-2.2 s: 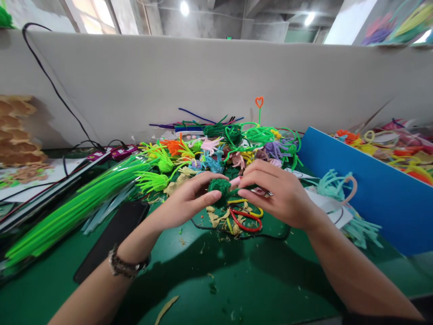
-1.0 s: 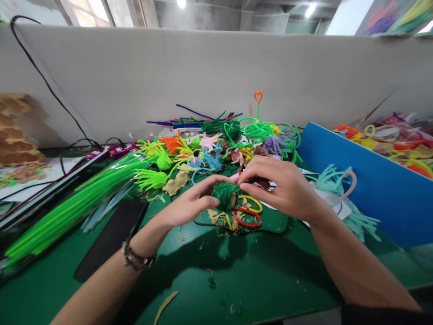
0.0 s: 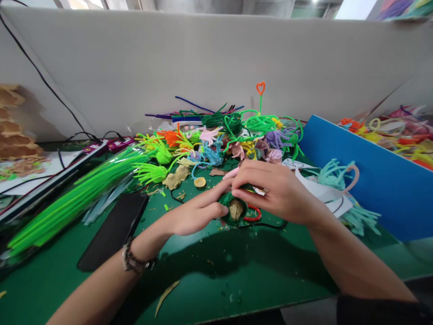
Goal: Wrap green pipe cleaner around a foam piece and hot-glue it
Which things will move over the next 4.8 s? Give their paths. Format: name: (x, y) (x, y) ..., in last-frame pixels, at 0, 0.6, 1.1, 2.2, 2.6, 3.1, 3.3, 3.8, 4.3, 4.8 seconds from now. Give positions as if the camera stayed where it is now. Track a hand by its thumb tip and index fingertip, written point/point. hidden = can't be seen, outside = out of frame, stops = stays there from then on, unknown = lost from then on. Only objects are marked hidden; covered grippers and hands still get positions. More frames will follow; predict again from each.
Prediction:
foam piece wrapped in dark green pipe cleaner: (233, 207) (229, 201) (224, 196) (224, 192) (225, 196) (225, 197) (225, 196) (226, 196) (227, 214) (229, 201)
left hand: (226, 209)/(244, 174) (222, 206)/(239, 169) (220, 205)/(236, 163) (226, 182)/(239, 174) (225, 186)/(238, 176) (225, 187)/(239, 173) (224, 187)/(239, 174) (224, 190)/(237, 176) (233, 193)/(251, 193) (230, 200)/(241, 186)
right hand: (233, 192)/(235, 197) (236, 191)/(243, 196) (233, 193)/(247, 199) (238, 185)/(239, 187) (234, 189)/(235, 190) (234, 189)/(235, 191) (237, 184)/(238, 187) (234, 186)/(236, 188) (237, 194)/(241, 197) (236, 194)/(239, 195)

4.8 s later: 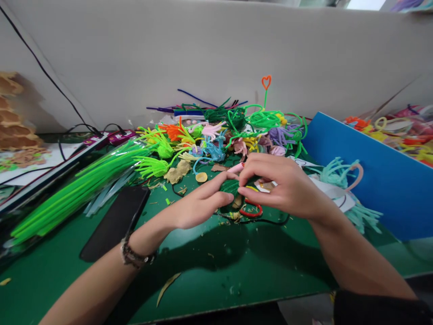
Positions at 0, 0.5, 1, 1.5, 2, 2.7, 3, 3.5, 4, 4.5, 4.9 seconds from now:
foam piece wrapped in dark green pipe cleaner: (232, 196) (231, 191) (234, 193) (230, 194) (229, 191) (234, 191) (235, 196) (235, 195) (228, 184) (230, 186) (220, 177)
left hand: (233, 195)/(244, 181) (231, 198)/(243, 181) (234, 199)/(244, 184) (230, 195)/(238, 186) (227, 190)/(234, 178) (228, 179)/(246, 171) (230, 189)/(244, 169) (233, 191)/(244, 170) (230, 189)/(235, 162) (230, 191)/(241, 169) (217, 175)/(226, 168)
right hand: (240, 189)/(243, 190) (237, 192)/(242, 189) (241, 188)/(248, 190) (245, 184)/(244, 185) (243, 187)/(239, 189) (243, 176)/(239, 179) (241, 179)/(238, 181) (241, 175)/(241, 179) (235, 184)/(235, 178) (259, 153)/(258, 160) (292, 127)/(305, 100)

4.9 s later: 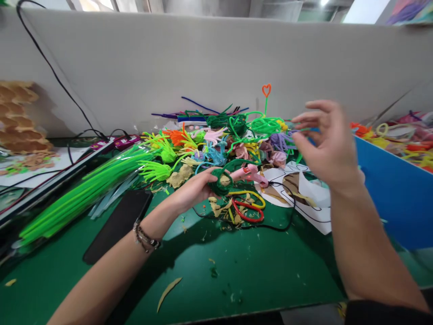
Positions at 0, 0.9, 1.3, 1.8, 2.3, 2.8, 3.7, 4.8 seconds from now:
foam piece wrapped in dark green pipe cleaner: (221, 181) (225, 187) (225, 189) (221, 183) (220, 182) (222, 182) (231, 175) (229, 181)
left hand: (219, 179)/(228, 173) (222, 187)/(234, 178) (225, 191)/(238, 182) (218, 184)/(230, 175) (215, 183)/(229, 173) (218, 172)/(231, 167) (211, 165)/(216, 179) (215, 168)/(203, 185)
right hand: (292, 134)/(303, 110) (231, 185)/(245, 195) (229, 190)/(245, 199) (235, 181)/(229, 185) (235, 182)/(227, 185) (222, 205)/(217, 168) (233, 189)/(227, 166) (231, 194)/(224, 169)

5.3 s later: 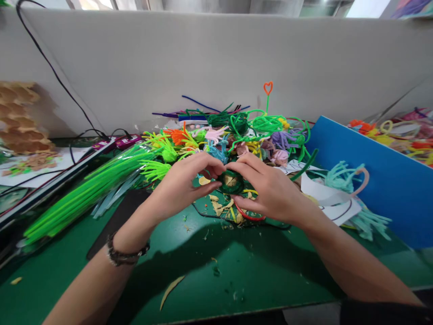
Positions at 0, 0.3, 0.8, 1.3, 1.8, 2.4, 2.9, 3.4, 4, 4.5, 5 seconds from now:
foam piece wrapped in dark green pipe cleaner: (230, 181) (232, 181) (231, 178) (228, 184) (226, 190) (225, 186) (228, 187) (228, 187) (227, 189) (226, 188) (229, 193)
left hand: (219, 182)/(223, 174) (219, 177)/(218, 179) (210, 164)/(207, 170) (209, 163)/(215, 162) (224, 183)/(236, 184) (227, 189)/(235, 180) (225, 194)/(236, 180) (223, 191)/(235, 182) (226, 186)/(234, 182) (223, 189)/(231, 187) (225, 190)/(237, 181)
right hand: (233, 194)/(224, 168) (235, 193)/(226, 168) (234, 191)/(227, 169) (234, 195)/(221, 174) (236, 200)/(215, 181) (235, 189)/(237, 190) (236, 188)/(245, 190) (240, 185)/(245, 187) (238, 181)/(238, 183) (234, 187)/(232, 187) (236, 184)/(234, 186)

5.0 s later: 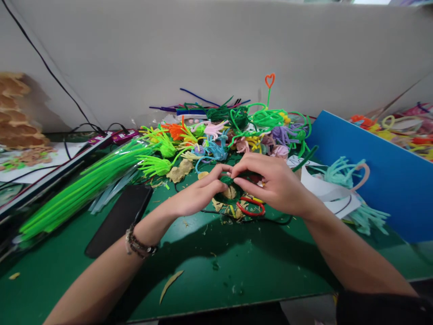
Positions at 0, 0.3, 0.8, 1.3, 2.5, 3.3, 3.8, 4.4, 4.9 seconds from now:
foam piece wrapped in dark green pipe cleaner: (228, 189) (229, 190) (232, 193) (228, 188) (228, 179) (221, 171) (222, 169) (225, 169) (227, 180)
left hand: (224, 185)/(237, 176) (224, 187)/(240, 179) (228, 191)/(244, 173) (222, 183)/(237, 179) (223, 171)/(236, 166) (217, 168)/(229, 159) (216, 169)/(228, 158) (220, 174)/(227, 156) (225, 178)/(234, 169)
right hand: (236, 179)/(234, 182) (232, 182)/(231, 184) (234, 182)/(231, 182) (236, 179)/(231, 182) (227, 193)/(220, 169) (238, 175)/(224, 172) (239, 176)/(229, 173) (221, 190)/(218, 156) (229, 191)/(214, 173)

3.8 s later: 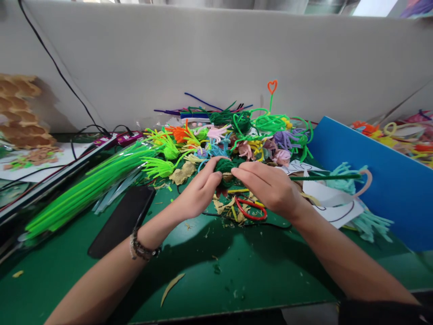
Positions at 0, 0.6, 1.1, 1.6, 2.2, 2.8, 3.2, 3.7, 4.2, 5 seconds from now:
foam piece wrapped in dark green pipe cleaner: (226, 172) (228, 173) (230, 183) (229, 182) (225, 175) (225, 173) (227, 173) (230, 176) (224, 164) (231, 171)
left hand: (219, 172)/(231, 161) (224, 177)/(231, 159) (229, 181)/(237, 172) (221, 181)/(231, 178) (221, 178)/(234, 168) (220, 169)/(232, 163) (224, 170)/(236, 161) (228, 174)/(234, 168) (227, 176)/(229, 152) (232, 182)/(233, 160)
right hand: (243, 180)/(232, 176) (224, 193)/(222, 159) (233, 194)/(218, 175) (229, 196)/(215, 171) (235, 180)/(228, 180) (232, 180)/(226, 173) (238, 175)/(231, 167) (241, 177)/(240, 171) (239, 198)/(229, 152) (241, 182)/(231, 158)

